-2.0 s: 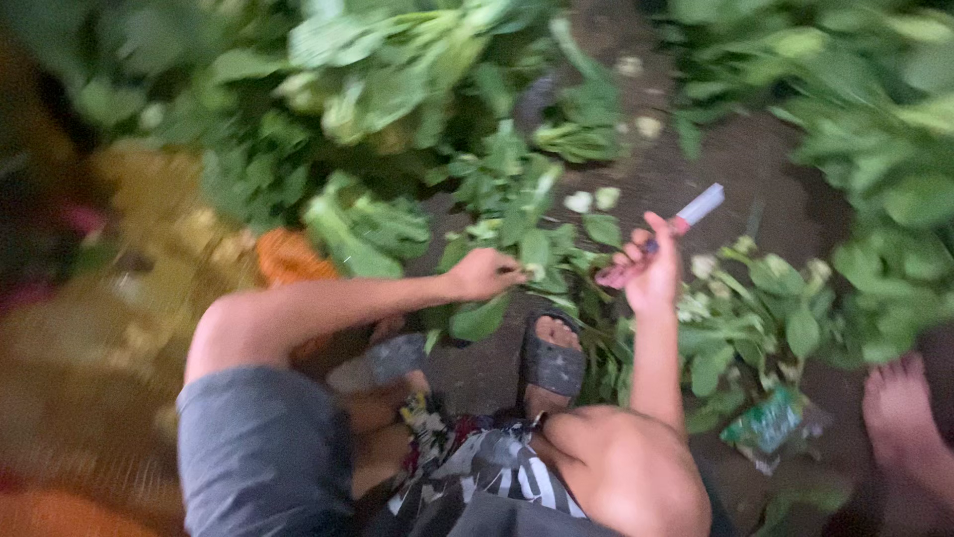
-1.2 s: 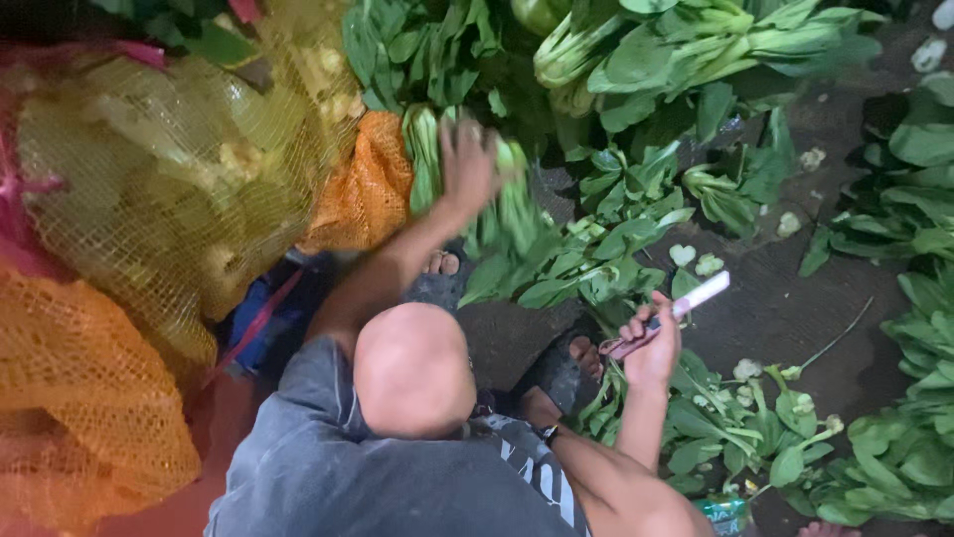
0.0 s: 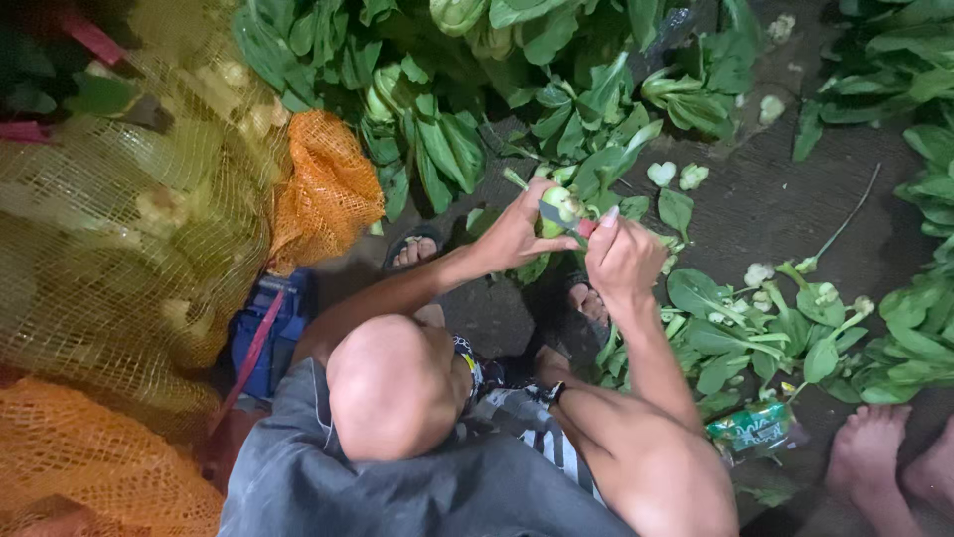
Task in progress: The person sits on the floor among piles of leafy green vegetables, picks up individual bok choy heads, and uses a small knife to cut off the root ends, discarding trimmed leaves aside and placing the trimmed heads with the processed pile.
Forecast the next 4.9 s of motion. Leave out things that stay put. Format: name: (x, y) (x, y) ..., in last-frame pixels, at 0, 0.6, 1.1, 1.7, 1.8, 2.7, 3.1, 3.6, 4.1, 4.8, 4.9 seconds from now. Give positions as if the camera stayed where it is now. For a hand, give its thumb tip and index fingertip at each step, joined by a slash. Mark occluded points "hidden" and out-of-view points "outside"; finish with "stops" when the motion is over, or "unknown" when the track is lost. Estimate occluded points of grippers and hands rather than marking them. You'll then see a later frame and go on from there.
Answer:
small knife with red handle: (581, 227) (580, 237) (610, 212) (721, 225) (730, 224) (592, 234) (585, 240) hidden hidden outside (814, 285)
bok choy head: (555, 218) (556, 217) (562, 246) (639, 265) (643, 269) (596, 258) (591, 262) (658, 249) (528, 267) hidden hidden
bok choy head: (437, 146) (437, 146) (437, 146) (441, 140) (442, 139) (542, 226) (550, 231) (537, 213) (521, 219) hidden hidden
left hand: (574, 248)/(566, 188) (574, 252)/(563, 189) (552, 213)/(573, 192) (472, 141)/(466, 134) (430, 92)/(389, 75) (539, 251)/(563, 201) (554, 259)/(563, 219) (539, 241)/(547, 195) (515, 198)/(534, 180) (395, 114)/(394, 105) (377, 80)/(368, 78)
right hand: (609, 213)/(599, 231) (605, 231)/(586, 243) (617, 225)/(597, 222) (692, 249)/(681, 219) (706, 247)/(694, 220) (577, 263)/(598, 236) (574, 269)/(595, 236) (631, 249)/(659, 225) (537, 266)/(547, 225) outside (875, 264)/(843, 272)

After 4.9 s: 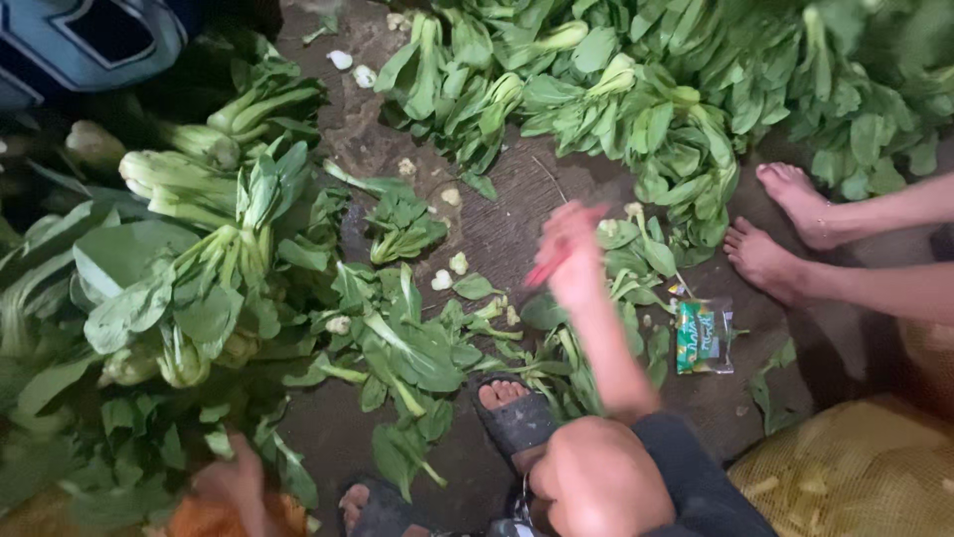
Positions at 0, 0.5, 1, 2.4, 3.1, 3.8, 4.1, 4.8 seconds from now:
small knife with red handle: (563, 251) (460, 333) (432, 366) (594, 255) (478, 294) (413, 390) (439, 342) (452, 355)
bok choy head: hidden hidden (388, 391) (562, 215) hidden hidden hidden hidden
bok choy head: hidden hidden (194, 340) (194, 340) (264, 419) (387, 404) (400, 411) (434, 392)
left hand: (217, 430)/(213, 434) (348, 442)/(302, 428) (408, 400)/(388, 367) (390, 394)/(360, 383) (253, 451)/(241, 401) (427, 416)/(407, 379) (426, 424)/(420, 388) (432, 395)/(425, 373)
right hand: (568, 213)/(565, 230) (447, 341)/(435, 345) (434, 351)/(439, 359) (616, 227)/(593, 225) (477, 304)/(470, 318) (408, 359)/(423, 368) (438, 325)/(452, 337) (443, 403)/(444, 371)

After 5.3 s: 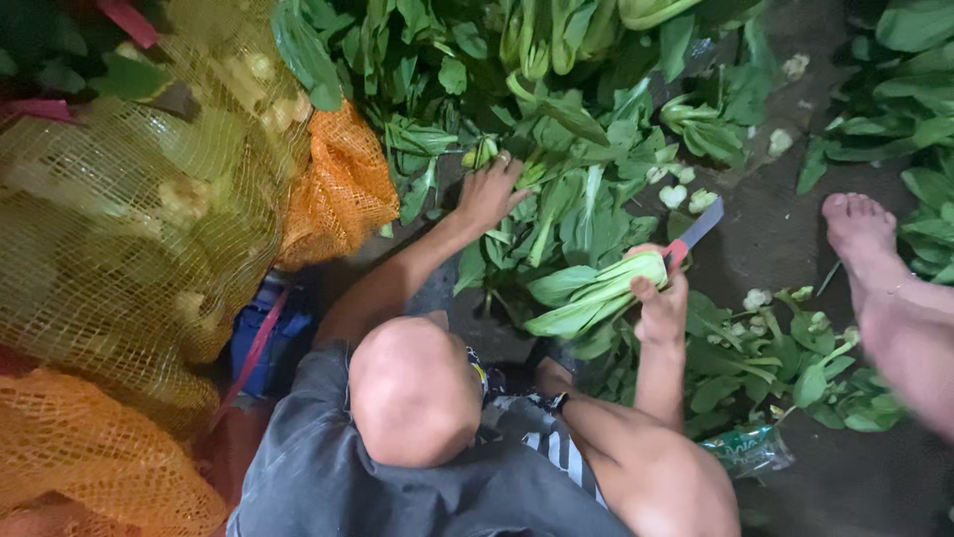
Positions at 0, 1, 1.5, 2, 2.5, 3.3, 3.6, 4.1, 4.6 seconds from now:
small knife with red handle: (678, 251) (627, 274) (595, 261) (617, 239) (630, 270) outside (729, 152) (644, 233) (660, 264)
bok choy head: (604, 292) (615, 290) (587, 286) (559, 301) (584, 322) hidden hidden hidden hidden
small bok choy head: (489, 164) (556, 231) (556, 239) (552, 266) (570, 306) hidden hidden hidden hidden
bok choy head: hidden hidden hidden hidden hidden hidden (596, 265) (568, 233) (565, 243)
left hand: (530, 193)/(515, 162) (566, 263)/(567, 223) (566, 270)/(565, 229) (562, 230)/(579, 219) (555, 223)/(546, 240) (485, 181)/(486, 179) (573, 275)/(572, 270) (519, 186)/(521, 181) (585, 270)/(595, 223)
right hand: (633, 282)/(640, 255) (585, 292)/(620, 265) (569, 286)/(597, 261) (579, 288)/(580, 250) (605, 316)/(612, 264) (757, 322)/(762, 257) (685, 148)/(689, 134) (596, 256)/(604, 235) (634, 278)/(642, 252)

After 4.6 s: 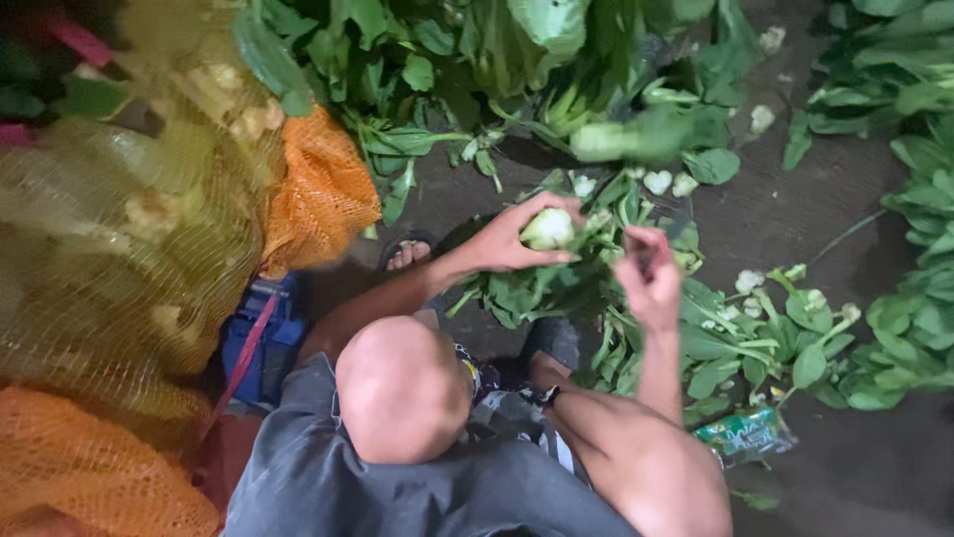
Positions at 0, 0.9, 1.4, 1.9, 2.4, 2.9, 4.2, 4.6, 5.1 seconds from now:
small knife with red handle: (644, 251) (595, 250) (627, 244) (933, 366) (666, 177) (609, 257) (952, 402) (809, 275) (630, 245)
bok choy head: (546, 234) (553, 239) (545, 263) hidden hidden hidden hidden hidden hidden
bok choy head: hidden (625, 165) (625, 165) (625, 165) (616, 172) (560, 228) hidden hidden hidden
bok choy head: (574, 92) (574, 92) (574, 92) (574, 92) (574, 92) (574, 92) (574, 92) (564, 118) (544, 212)
left hand: (566, 261)/(574, 213) (569, 271)/(561, 222) (545, 238)/(555, 216) (506, 245)/(486, 229) (562, 246)/(557, 205) (573, 255)/(566, 205) (547, 182)/(532, 145) (554, 157)/(530, 112) (556, 230)/(562, 185)
right hand: (618, 266)/(625, 239) (621, 237)/(600, 254) (588, 272)/(609, 275) (683, 413)/(697, 362) (635, 197)/(646, 176) (627, 246)/(623, 253) (745, 406)/(750, 366) (782, 285)/(794, 259) (648, 242)/(639, 247)

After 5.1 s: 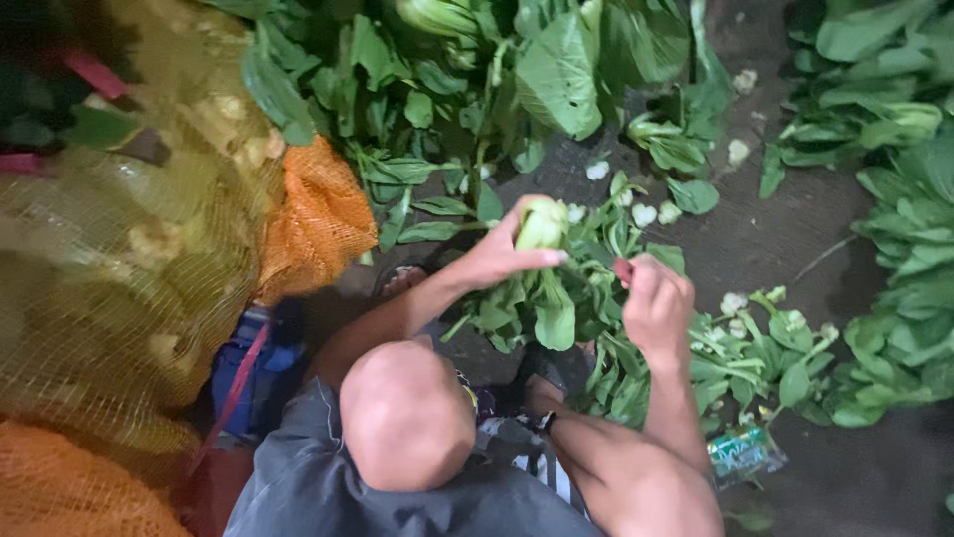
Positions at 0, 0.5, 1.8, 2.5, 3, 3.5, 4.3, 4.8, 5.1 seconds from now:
small knife with red handle: (623, 270) (592, 268) (834, 335) (675, 284) (605, 268) (671, 255) (658, 293) (750, 300) (824, 304)
bok choy head: (543, 239) (561, 260) hidden hidden hidden hidden hidden hidden hidden
large bok choy head: hidden hidden outside (578, 229) (568, 240) (570, 253) (597, 295) hidden hidden
left hand: (552, 256)/(556, 212) (570, 291)/(577, 248) outside (590, 269)/(588, 200) (586, 285)/(579, 213) (574, 298)/(582, 239) (572, 229)/(582, 228) (589, 178)/(560, 165) (567, 199)/(538, 149)
right hand: (641, 267)/(631, 272) (625, 255)/(612, 270) (848, 326)/(821, 322) (680, 279)/(669, 284) (639, 251)/(632, 268) (692, 239)/(663, 254) (609, 292)/(622, 259) (580, 465)/(564, 420) (770, 313)/(770, 284)

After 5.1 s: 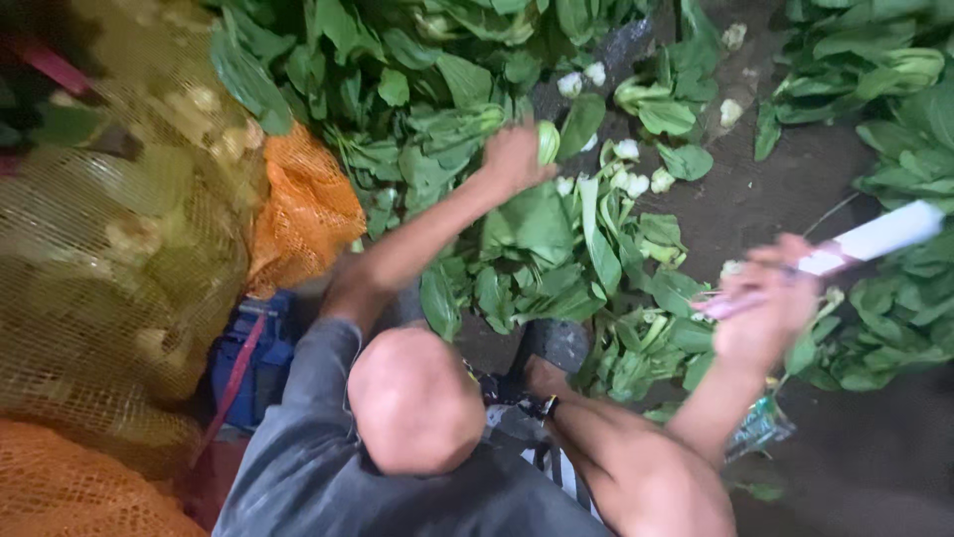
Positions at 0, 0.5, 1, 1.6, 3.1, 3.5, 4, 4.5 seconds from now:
small knife with red handle: (820, 263) (631, 254) (594, 254) (647, 248) (578, 232) (612, 236) (860, 324) (598, 231)
bok choy head: (543, 149) (549, 222) (559, 224) (562, 233) hidden hidden hidden hidden
small bok choy head: hidden hidden (521, 168) (521, 168) (549, 219) (560, 232) hidden hidden
small bok choy head: hidden hidden hidden hidden (517, 173) (517, 173) (529, 187) (541, 201)
left hand: (558, 174)/(525, 125) (559, 259)/(565, 185) (570, 267)/(568, 199) (573, 252)/(574, 200) (561, 246)/(557, 198) (550, 231)/(555, 215) (550, 192)/(531, 172) (543, 219)/(546, 190)
right hand: (764, 275)/(764, 245) (617, 261)/(627, 245) (628, 235)/(623, 252) (653, 241)/(634, 247) (595, 234)/(602, 249) (598, 247)/(594, 243) (739, 340)/(698, 327) (605, 232)/(611, 249)

